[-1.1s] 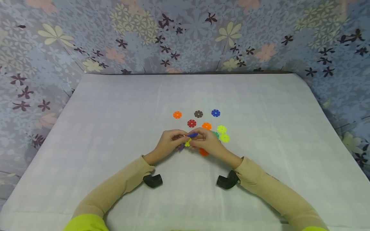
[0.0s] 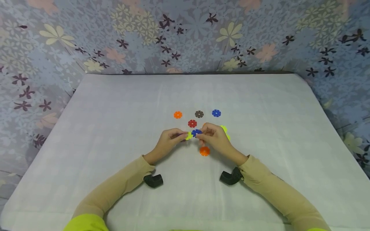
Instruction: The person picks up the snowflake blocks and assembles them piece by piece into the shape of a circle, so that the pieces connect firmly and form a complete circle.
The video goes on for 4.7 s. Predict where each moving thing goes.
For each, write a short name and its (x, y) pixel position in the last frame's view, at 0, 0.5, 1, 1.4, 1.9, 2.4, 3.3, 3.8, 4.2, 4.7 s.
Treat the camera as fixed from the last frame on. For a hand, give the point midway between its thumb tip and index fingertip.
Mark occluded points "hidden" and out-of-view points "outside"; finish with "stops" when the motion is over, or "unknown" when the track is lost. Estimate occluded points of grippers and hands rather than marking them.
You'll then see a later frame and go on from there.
purple snowflake block: (183, 139) (183, 135) (178, 133) (180, 134) (181, 134) (181, 140) (185, 145) (184, 144) stops

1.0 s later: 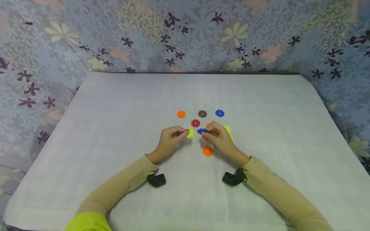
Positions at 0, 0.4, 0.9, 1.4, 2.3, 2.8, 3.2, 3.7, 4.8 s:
purple snowflake block: (181, 132) (184, 134) (184, 134) (184, 140) (188, 145) (187, 144) (186, 142) (186, 141) (187, 135)
neon yellow snowflake block: (190, 133) (192, 137) (192, 138) (189, 135) (194, 140) (193, 139) (192, 136) (191, 136) (196, 135)

